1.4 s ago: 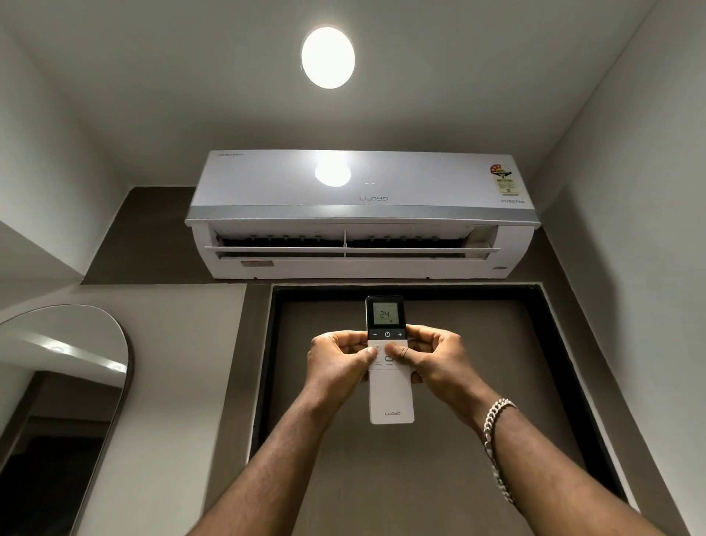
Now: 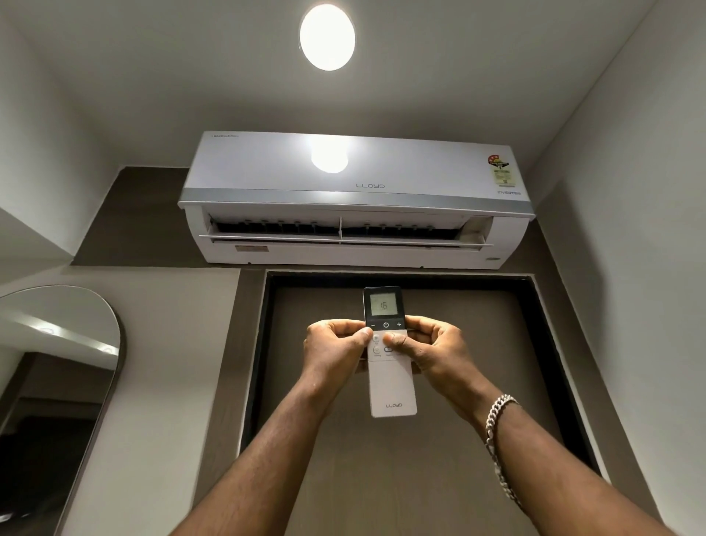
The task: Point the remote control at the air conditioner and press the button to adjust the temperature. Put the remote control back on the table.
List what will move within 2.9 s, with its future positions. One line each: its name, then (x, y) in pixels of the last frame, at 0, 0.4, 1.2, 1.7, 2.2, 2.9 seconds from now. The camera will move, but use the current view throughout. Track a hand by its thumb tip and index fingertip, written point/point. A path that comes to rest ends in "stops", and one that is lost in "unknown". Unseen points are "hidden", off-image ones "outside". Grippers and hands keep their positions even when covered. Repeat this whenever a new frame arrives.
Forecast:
white and black air conditioner remote: (389, 353) (390, 353) (390, 356) (442, 465) outside hidden
left hand: (370, 328)/(366, 330) (373, 328)/(368, 332) (373, 333)/(369, 334) (425, 441)/(423, 436) outside unknown
right hand: (387, 338)/(396, 318) (399, 329)/(398, 320) (400, 329)/(401, 323) (451, 440)/(446, 434) outside unknown

